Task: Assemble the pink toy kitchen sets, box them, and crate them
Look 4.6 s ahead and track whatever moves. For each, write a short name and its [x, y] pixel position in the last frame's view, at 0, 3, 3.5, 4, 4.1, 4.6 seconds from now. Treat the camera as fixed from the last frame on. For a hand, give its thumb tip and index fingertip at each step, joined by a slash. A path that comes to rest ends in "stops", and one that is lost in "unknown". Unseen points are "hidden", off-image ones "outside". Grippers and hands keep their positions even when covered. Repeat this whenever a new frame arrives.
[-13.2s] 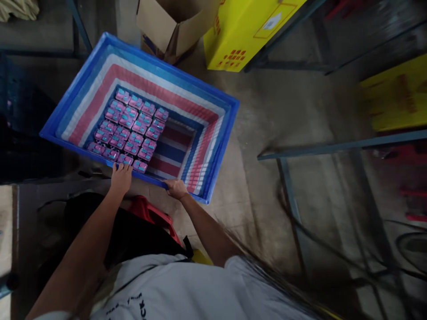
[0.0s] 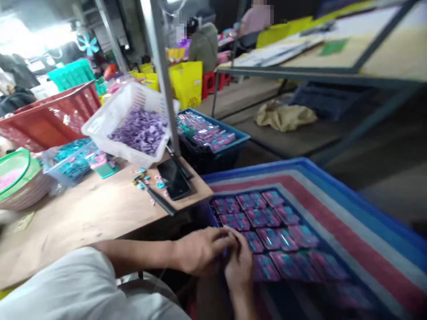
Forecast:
assembled pink toy kitchen set: hidden [371, 307] [375, 301] [351, 294] [351, 294] hidden
left hand: [223, 268]/[236, 245] [352, 307]/[354, 295] [345, 307]/[340, 287] [234, 280]/[249, 281] [201, 267]/[224, 271] [99, 242]/[107, 221]

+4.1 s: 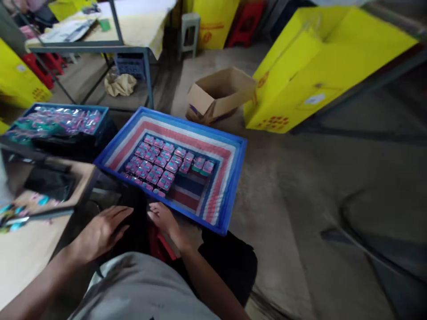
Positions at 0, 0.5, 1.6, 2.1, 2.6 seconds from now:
left hand: [121, 229]/[133, 214] outside outside unknown
right hand: [148, 212]/[147, 207] outside outside outside unknown

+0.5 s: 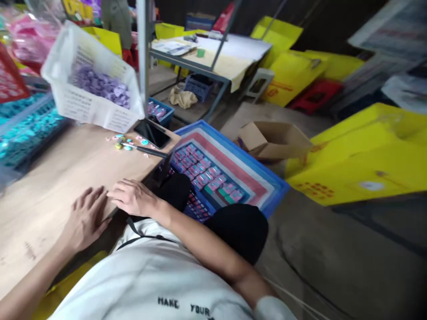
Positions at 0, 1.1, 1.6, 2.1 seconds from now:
left hand: [109, 216]/[111, 192] [127, 211]/[124, 204] outside outside
right hand: [115, 200]/[111, 198] [73, 211]/[68, 206] [64, 220]/[66, 211] outside

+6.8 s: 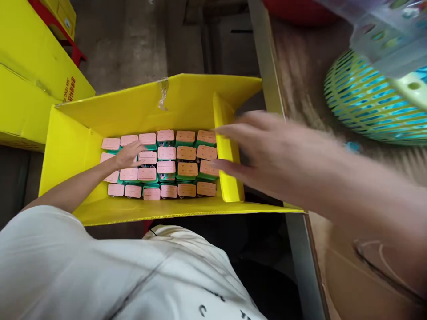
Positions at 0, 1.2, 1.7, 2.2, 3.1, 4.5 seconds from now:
pink and teal toy kitchen base: hidden [124, 173] hidden hidden outside outside
pink and teal toy kitchen base: hidden [146, 157] [242, 234] hidden outside hidden
left hand: [148, 160]/[150, 151] [123, 177]/[121, 164] unknown
right hand: [198, 161]/[199, 136] [137, 180]/[131, 160] unknown

